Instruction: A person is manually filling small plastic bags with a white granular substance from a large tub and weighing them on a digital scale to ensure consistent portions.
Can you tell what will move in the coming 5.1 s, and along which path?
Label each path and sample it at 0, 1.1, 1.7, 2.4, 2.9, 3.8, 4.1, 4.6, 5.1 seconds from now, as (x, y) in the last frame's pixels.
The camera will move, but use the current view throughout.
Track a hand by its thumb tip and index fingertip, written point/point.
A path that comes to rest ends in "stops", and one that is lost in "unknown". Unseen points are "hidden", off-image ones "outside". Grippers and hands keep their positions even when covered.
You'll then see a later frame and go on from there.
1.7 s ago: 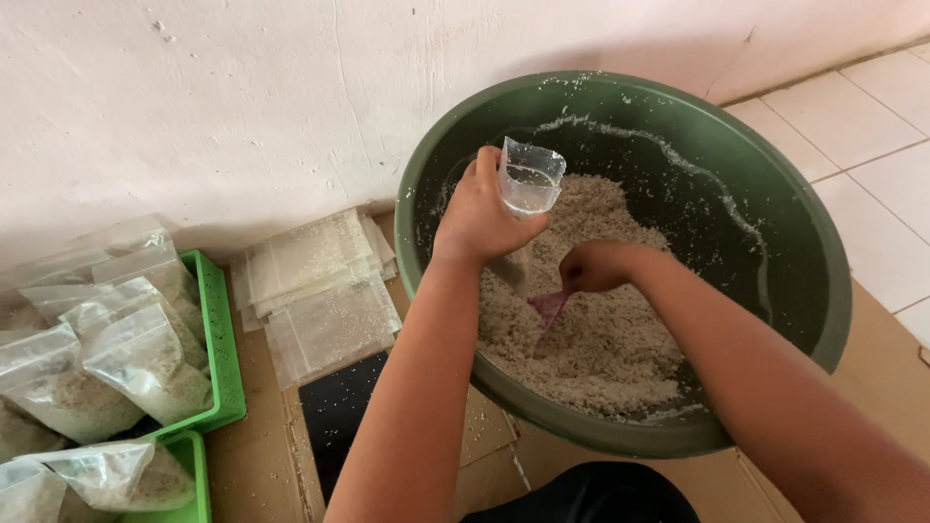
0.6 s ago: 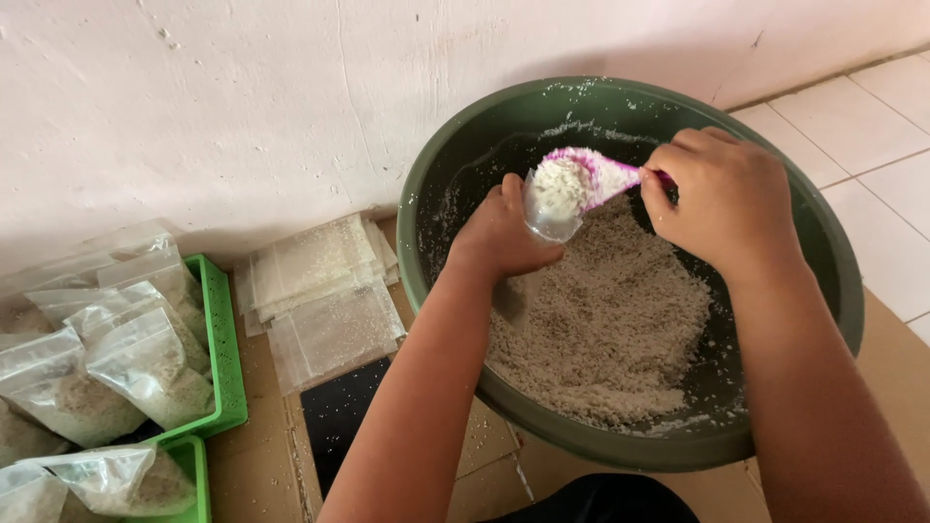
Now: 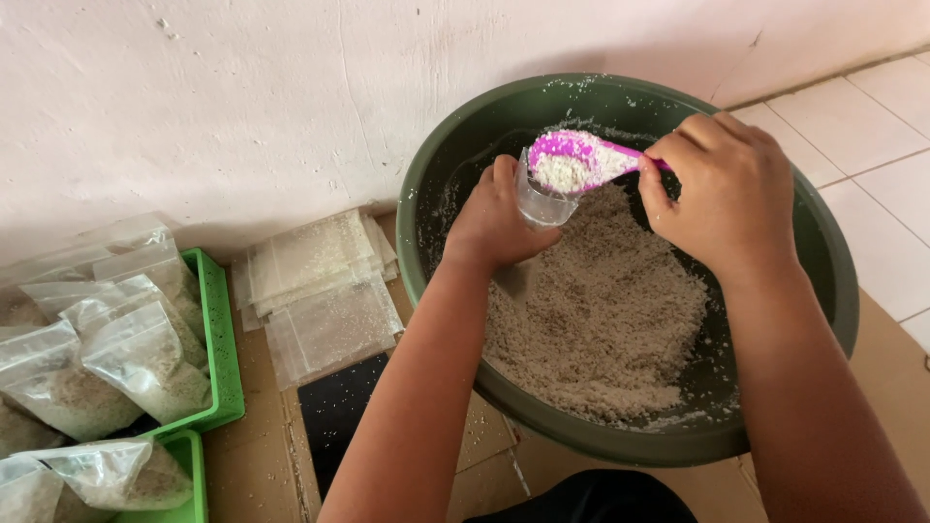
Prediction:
pink plastic scoop: (593, 158) (558, 262) (537, 290) (604, 197) (598, 175) (607, 169) (606, 178) (624, 183) (578, 275)
clear zip bag of white grains: (538, 218) (529, 204) (520, 201) (531, 219) (536, 225) (538, 224) (537, 225) (534, 221) (526, 201)
left hand: (553, 233)/(515, 173) (553, 207)/(496, 157) (542, 204)/(486, 156) (545, 230)/(507, 183) (548, 237)/(512, 186) (547, 242)/(516, 183) (549, 242)/(513, 184) (548, 236)/(508, 182) (550, 204)/(495, 155)
right hand: (658, 150)/(664, 160) (599, 252)/(591, 253) (559, 282)/(559, 283) (648, 197)/(646, 205) (657, 166)/(654, 176) (662, 185)/(653, 172) (667, 191)/(654, 174) (678, 201)/(675, 182) (615, 272)/(614, 271)

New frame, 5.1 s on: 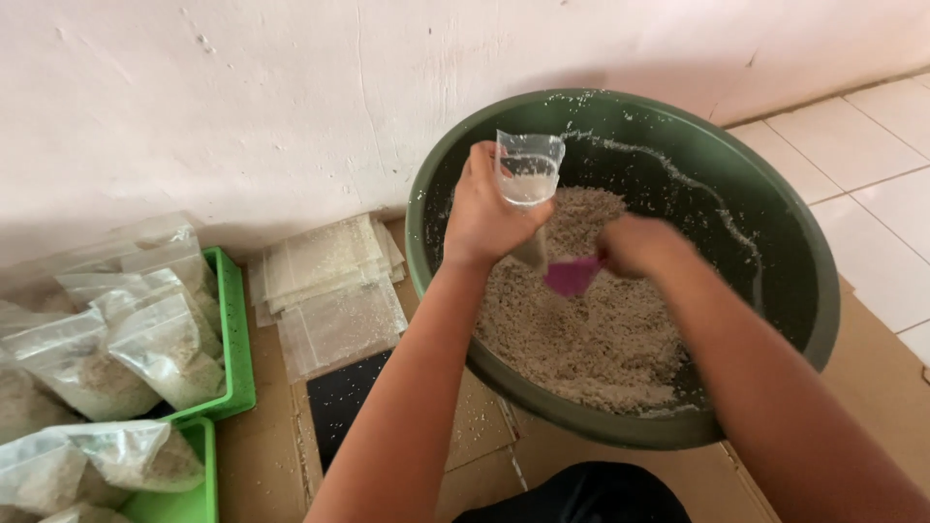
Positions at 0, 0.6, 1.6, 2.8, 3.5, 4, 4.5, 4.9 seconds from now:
pink plastic scoop: (577, 272) (543, 309) stops
clear zip bag of white grains: (527, 196) (290, 327) (348, 389) (359, 403) (357, 396) (351, 389) (364, 413) (354, 392)
left hand: (549, 199)/(500, 154) (340, 303)/(202, 243) (362, 437)/(303, 378) (326, 422)/(319, 421) (330, 433)/(317, 412) (328, 439)/(317, 408) (326, 432)/(323, 420) (320, 417)/(320, 416)
right hand: (613, 268)/(611, 268) (547, 246)/(537, 237) (384, 396)/(380, 394) (387, 403)/(382, 392) (391, 399)/(393, 396) (389, 403)/(379, 385) (395, 401)/(378, 384) (387, 405)/(374, 379)

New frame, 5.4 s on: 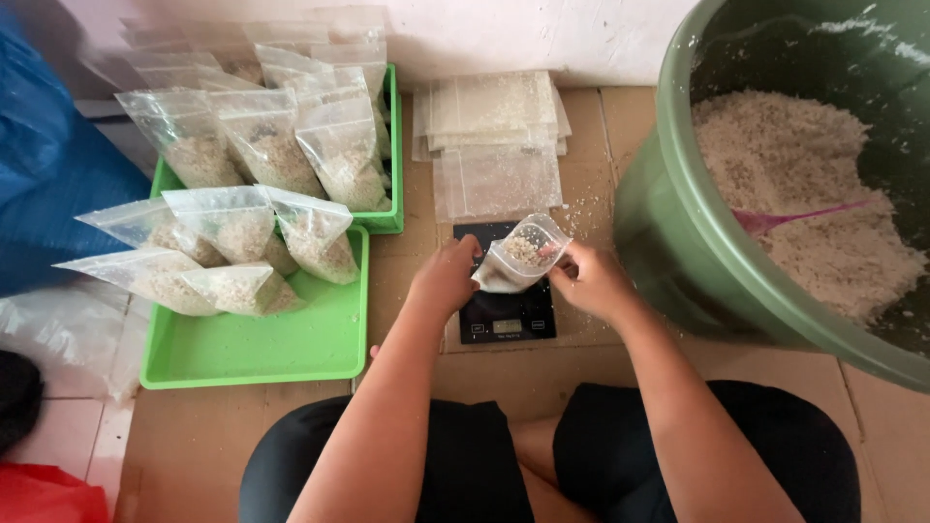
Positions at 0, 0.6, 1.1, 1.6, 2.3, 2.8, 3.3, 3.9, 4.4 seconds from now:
clear zip bag of white grains: (520, 256) (525, 273) (525, 271) (521, 259) (522, 254) (523, 267) (522, 263) (526, 258) (533, 242)
left hand: (476, 288)/(474, 257) (486, 294)/(484, 253) (486, 293)/(484, 256) (487, 291)/(485, 254) (487, 289)/(485, 257) (488, 290)/(486, 265) (488, 291)/(485, 263) (523, 312)/(502, 234) (553, 302)/(515, 222)
right hand: (554, 272)/(549, 261) (558, 283)/(547, 262) (556, 277)/(547, 258) (556, 273)/(549, 251) (556, 272)/(549, 259) (555, 279)/(548, 261) (553, 274)/(549, 261) (556, 269)/(550, 259) (569, 246)/(566, 255)

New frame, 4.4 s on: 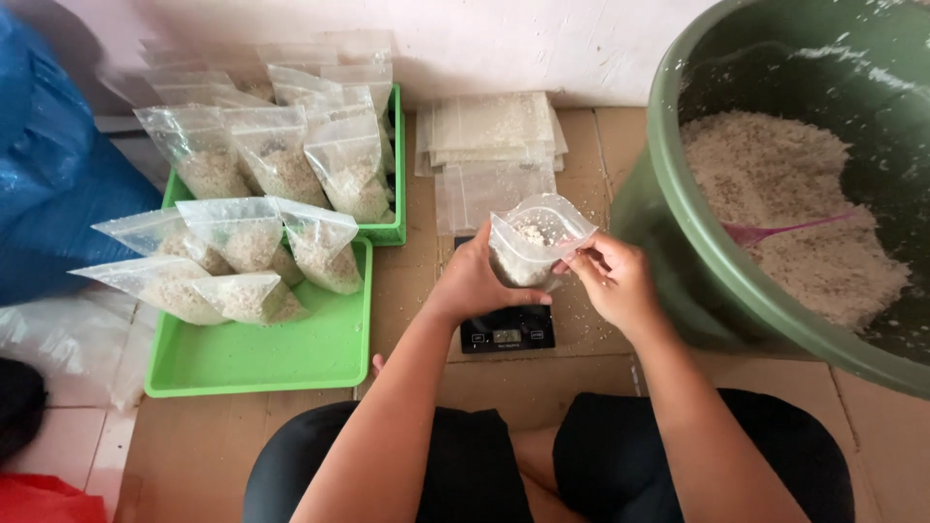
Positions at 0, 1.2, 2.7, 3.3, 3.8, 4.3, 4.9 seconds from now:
clear zip bag of white grains: (532, 245) (567, 287) (562, 294) (572, 287) (561, 298) (570, 306) (567, 306)
left hand: (551, 304)/(514, 227) (518, 294)/(497, 301) (516, 314)/(514, 324) (530, 327)/(533, 322) (503, 315)/(515, 317) (510, 314)/(512, 316) (502, 317)/(505, 317)
right hand: (566, 250)/(563, 258) (614, 265)/(606, 285) (631, 288)/(610, 290) (632, 276)/(614, 281) (639, 282)/(622, 298) (651, 276)/(639, 294) (645, 275)/(632, 292)

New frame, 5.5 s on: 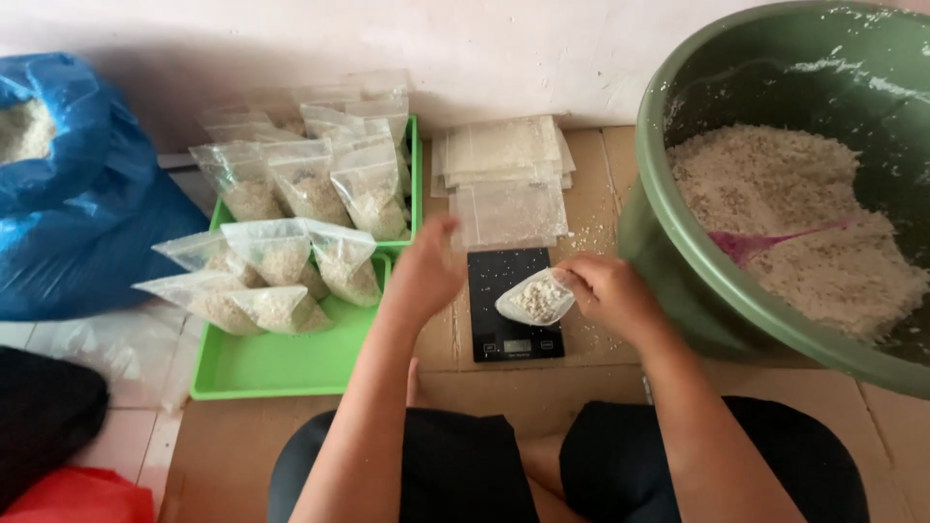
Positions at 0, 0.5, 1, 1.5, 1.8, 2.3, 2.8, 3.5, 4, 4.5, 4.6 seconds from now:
clear zip bag of white grains: (535, 299) (523, 273) (525, 280) (530, 286) (530, 286) (526, 290) stops
left hand: (464, 263)/(455, 223) (490, 305)/(492, 256) (487, 301)/(491, 256) (475, 308)/(456, 284) (475, 325)/(460, 286) (496, 310)/(497, 275) (491, 287)/(488, 284) (508, 299)/(505, 275) (518, 281)/(512, 284) (508, 282)/(502, 285) (508, 281)/(502, 285)
right hand: (562, 275)/(559, 276) (550, 243)/(548, 253) (562, 235)/(552, 249) (586, 293)/(597, 302) (574, 306)/(581, 304) (568, 302)/(561, 276) (573, 287)/(568, 285) (562, 290)/(562, 281) (551, 290)/(552, 288) (565, 285)/(564, 285) (563, 285)/(563, 284)

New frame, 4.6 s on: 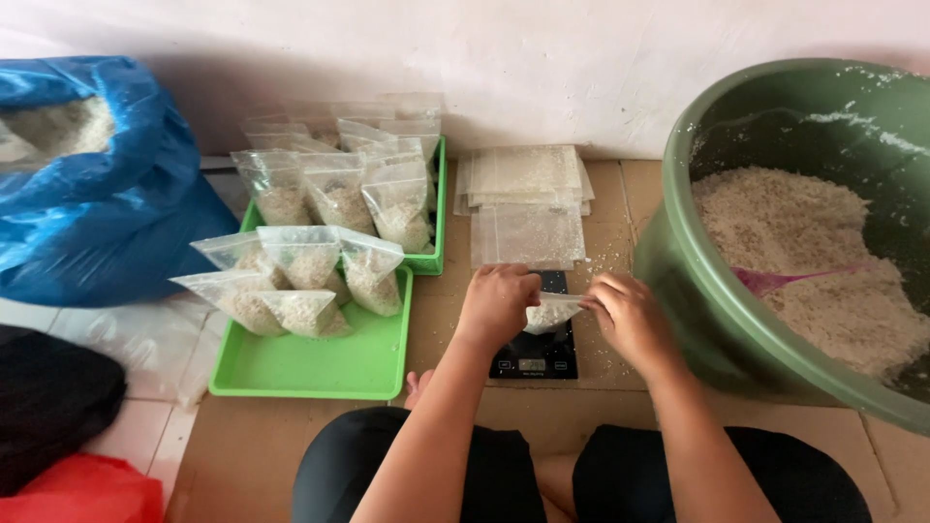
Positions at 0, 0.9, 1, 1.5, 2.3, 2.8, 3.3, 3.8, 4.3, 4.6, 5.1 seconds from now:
clear zip bag of white grains: (549, 311) (338, 321) (344, 324) (348, 318) (362, 310) stops
empty clear zip bag: (527, 235) (527, 235) (527, 235) (527, 235) (527, 235) (527, 235) (527, 235) (527, 235) (525, 232) (525, 228) (537, 217)
left hand: (536, 297)/(530, 301) (313, 309)/(317, 298) (315, 307)/(322, 294) (324, 312)/(322, 286) (360, 345)/(339, 332) (341, 356)/(327, 344) (462, 208)/(452, 191) (503, 288)/(480, 271) (505, 290)/(479, 275) (506, 290)/(482, 277) (526, 267)/(482, 213)
right hand: (589, 305)/(590, 304) (588, 362)/(586, 350) (588, 364)/(585, 353) (589, 365)/(589, 351) (580, 368)/(587, 363) (581, 365)/(587, 361) (575, 337)/(582, 325) (538, 255)/(535, 244) (540, 261)/(507, 206) (550, 233)/(509, 197) (541, 259)/(551, 184)

